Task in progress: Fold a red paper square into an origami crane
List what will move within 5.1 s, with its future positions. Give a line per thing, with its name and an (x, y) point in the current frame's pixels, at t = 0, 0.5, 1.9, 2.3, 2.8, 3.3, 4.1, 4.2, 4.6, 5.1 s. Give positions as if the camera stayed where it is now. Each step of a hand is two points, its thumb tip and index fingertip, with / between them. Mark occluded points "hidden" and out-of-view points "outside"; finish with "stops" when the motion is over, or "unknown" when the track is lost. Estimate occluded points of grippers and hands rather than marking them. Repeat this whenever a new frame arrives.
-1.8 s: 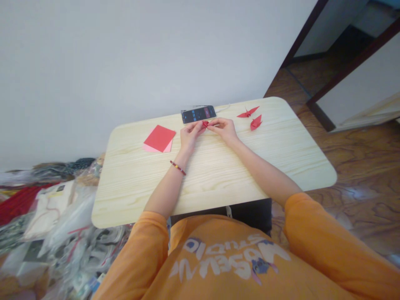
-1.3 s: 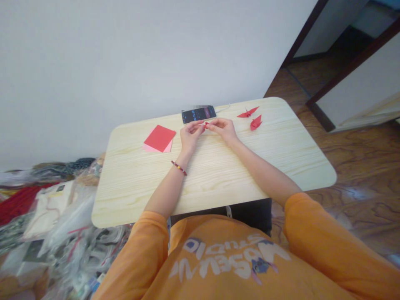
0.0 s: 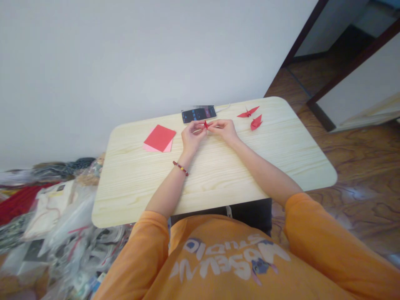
right hand: (206, 128)/(210, 129) (211, 122)/(220, 123) (209, 126)/(209, 126) (210, 124)/(209, 124) (210, 123)/(211, 124) (209, 126)/(209, 126) (209, 126)/(213, 125) stops

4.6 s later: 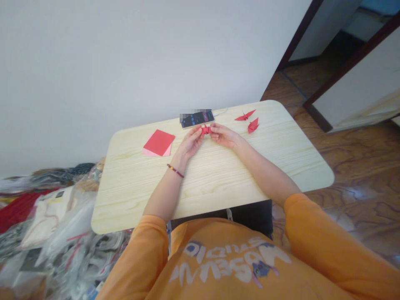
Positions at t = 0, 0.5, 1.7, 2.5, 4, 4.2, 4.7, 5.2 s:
left hand: (202, 130)/(201, 125) (202, 130)/(201, 127) (195, 127)/(194, 119) (199, 127)/(198, 122) (200, 128)/(201, 123) (200, 128)/(201, 123) (201, 130)/(199, 122) (207, 134)/(204, 136)
right hand: (207, 129)/(212, 127) (208, 128)/(214, 127) (214, 121)/(218, 120) (210, 125)/(210, 124) (211, 125)/(212, 124) (211, 126)/(211, 124) (210, 128)/(210, 127) (208, 133)/(206, 133)

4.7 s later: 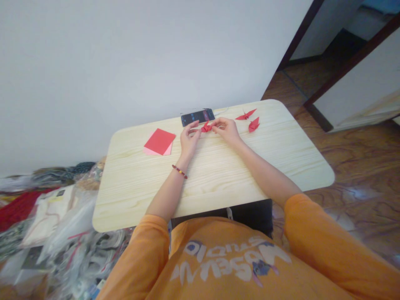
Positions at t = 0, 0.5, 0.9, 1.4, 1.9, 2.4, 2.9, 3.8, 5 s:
red origami crane: (206, 127) (204, 133) (205, 136) (204, 136) (204, 136) (203, 135) (204, 135) (202, 132) (202, 132)
left hand: (201, 129)/(199, 122) (208, 134)/(204, 135) (209, 135)/(206, 136) (209, 134)/(206, 136) (207, 132)/(205, 134) stops

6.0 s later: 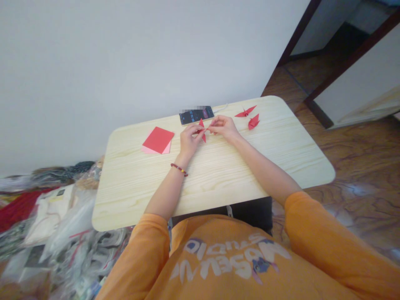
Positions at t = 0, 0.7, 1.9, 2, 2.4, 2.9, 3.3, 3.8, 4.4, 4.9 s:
left hand: (206, 130)/(206, 130) (207, 131)/(206, 132) (205, 129)/(203, 131) (205, 129)/(203, 131) (204, 128)/(204, 131) (205, 127)/(203, 129) (205, 128)/(203, 130) (203, 124)/(201, 130) (205, 128)/(203, 132) (205, 130)/(201, 122)
right hand: (205, 128)/(212, 125) (206, 130)/(213, 126) (205, 130)/(207, 128) (205, 130)/(206, 128) (207, 129)/(206, 129) (205, 128)/(207, 129) (206, 130)/(208, 131) (206, 129)/(209, 129) (206, 123)/(208, 128) (209, 120)/(214, 122)

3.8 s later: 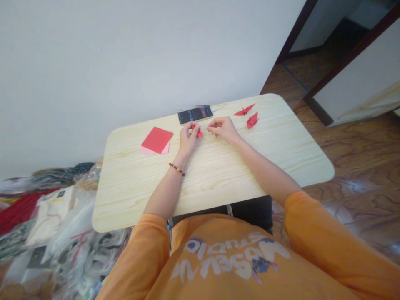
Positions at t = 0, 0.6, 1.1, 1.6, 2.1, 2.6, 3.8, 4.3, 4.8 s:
red origami crane: (198, 131) (203, 132) (207, 125) (205, 128) (205, 129) (205, 127) (204, 131) (211, 123) (238, 119)
left hand: (201, 123)/(200, 129) (203, 127)/(202, 132) (204, 129)/(200, 121) (202, 127)/(200, 124) (201, 127)/(201, 125) (198, 127)/(198, 124) (196, 124)/(198, 121) (203, 126)/(204, 122) (208, 127)/(209, 122)
right hand: (205, 129)/(208, 129) (205, 122)/(207, 127) (208, 119)/(213, 121) (205, 126)/(211, 122) (206, 128)/(210, 125) (210, 126)/(211, 121) (206, 128)/(207, 125) (213, 120)/(215, 120) (239, 115)/(239, 114)

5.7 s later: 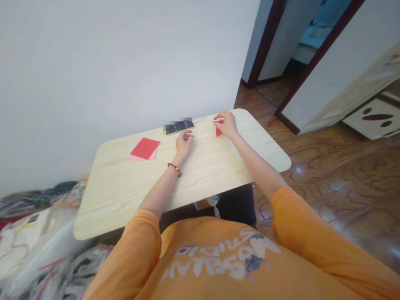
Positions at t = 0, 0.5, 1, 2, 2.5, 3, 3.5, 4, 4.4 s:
red paper square: (145, 148) (145, 148) (145, 148) (171, 138) (177, 136) (180, 134) (185, 139) stops
left hand: (191, 136)/(192, 132) (164, 143)/(164, 136) (161, 144)/(157, 144) (164, 130)/(164, 134) (179, 137)/(175, 133) (185, 143)/(180, 131) (187, 141)/(186, 140) (186, 139)/(185, 139) (184, 138)/(184, 139)
right hand: (215, 122)/(213, 120) (182, 134)/(180, 135) (177, 144)/(175, 143) (180, 135)/(183, 132) (189, 135)/(186, 130) (188, 135)/(188, 134) (188, 136)/(192, 132) (188, 136)/(190, 133) (187, 138)/(189, 135)

